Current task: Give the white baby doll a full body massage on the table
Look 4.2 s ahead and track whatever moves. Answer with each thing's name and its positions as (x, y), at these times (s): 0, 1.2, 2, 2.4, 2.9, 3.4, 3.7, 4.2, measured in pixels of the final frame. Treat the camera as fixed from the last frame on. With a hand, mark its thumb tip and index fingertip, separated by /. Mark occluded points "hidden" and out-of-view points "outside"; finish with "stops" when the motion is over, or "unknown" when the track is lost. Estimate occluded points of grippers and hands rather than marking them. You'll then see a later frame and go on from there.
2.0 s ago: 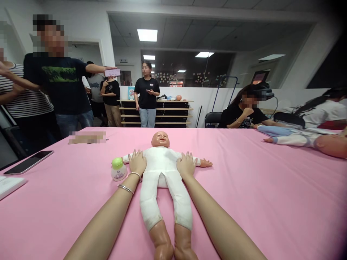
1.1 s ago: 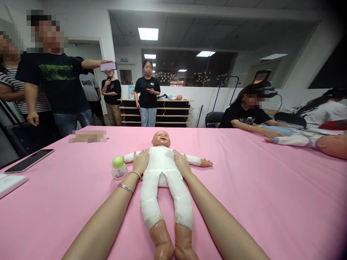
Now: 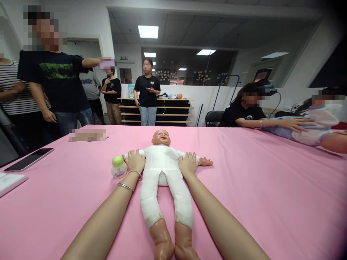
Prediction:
left hand: (141, 155)/(139, 150) (148, 152)/(149, 148) (143, 155)/(144, 150) (146, 154)/(149, 148) (149, 153)/(151, 148) (150, 152)/(153, 146) (144, 154)/(144, 149) (140, 154)/(137, 148)
right hand: (183, 157)/(185, 154) (176, 154)/(172, 150) (182, 154)/(182, 151) (175, 154)/(171, 149) (175, 154)/(171, 150) (174, 153)/(170, 148) (182, 154)/(183, 151) (187, 155)/(191, 151)

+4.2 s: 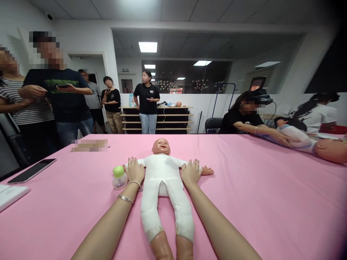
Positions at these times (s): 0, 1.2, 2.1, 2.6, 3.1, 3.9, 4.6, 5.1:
left hand: (141, 164)/(138, 157) (148, 210)/(156, 213) (139, 177)/(143, 174) unknown
right hand: (186, 164)/(190, 159) (185, 219)/(168, 208) (188, 171)/(181, 171) unknown

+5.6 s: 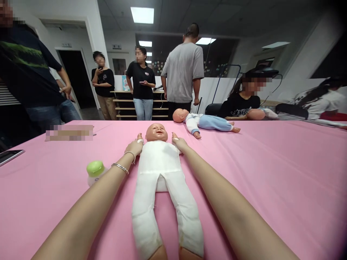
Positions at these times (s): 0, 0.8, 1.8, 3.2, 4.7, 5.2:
left hand: (142, 134)/(141, 142) (135, 162)/(137, 154) (132, 172)/(137, 157) (136, 144)/(135, 141) (132, 157)/(129, 146) (130, 172)/(136, 158)

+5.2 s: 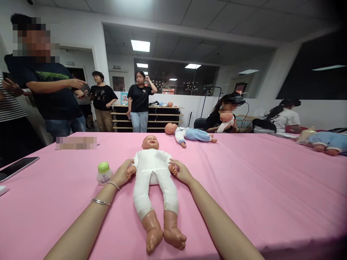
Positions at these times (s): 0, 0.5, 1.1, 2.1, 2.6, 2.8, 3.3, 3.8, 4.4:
left hand: (131, 172)/(135, 162) (133, 167)/(133, 159) (137, 148)/(134, 147) (134, 156)/(130, 150) (131, 173)/(138, 165) (130, 174)/(138, 164) (135, 160)/(133, 151) (141, 148)/(138, 156) (135, 156)/(133, 152)

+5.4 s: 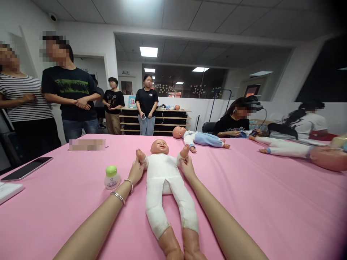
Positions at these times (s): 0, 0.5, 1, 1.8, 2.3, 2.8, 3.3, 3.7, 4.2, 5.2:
left hand: (146, 165)/(142, 154) (146, 152)/(145, 159) (142, 160)/(140, 154) (140, 176)/(145, 169) (139, 152)/(136, 151) (146, 152)/(144, 160) (141, 163)/(140, 157) (140, 175)/(144, 166) (135, 156)/(122, 160) (144, 158)/(145, 147)
right hand: (180, 159)/(183, 153) (175, 151)/(174, 155) unknown

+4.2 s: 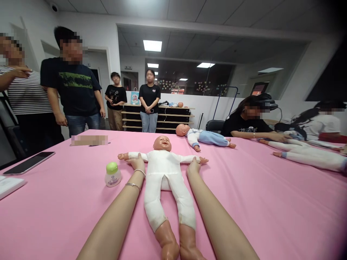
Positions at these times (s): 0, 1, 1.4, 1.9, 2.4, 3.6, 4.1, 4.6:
left hand: (137, 153)/(124, 157) (147, 155)/(148, 144) (141, 149)/(131, 145) (150, 156)/(156, 147) (138, 151)/(129, 148) (136, 152)/(127, 151) (149, 155)/(153, 145) (137, 152)/(127, 149)
right hand: (194, 154)/(194, 152) (180, 155)/(180, 148) (186, 154)/(192, 148) (174, 157)/(166, 150) (192, 153)/(196, 152) (199, 155)/(201, 156) (171, 154)/(164, 148) (198, 156)/(204, 154)

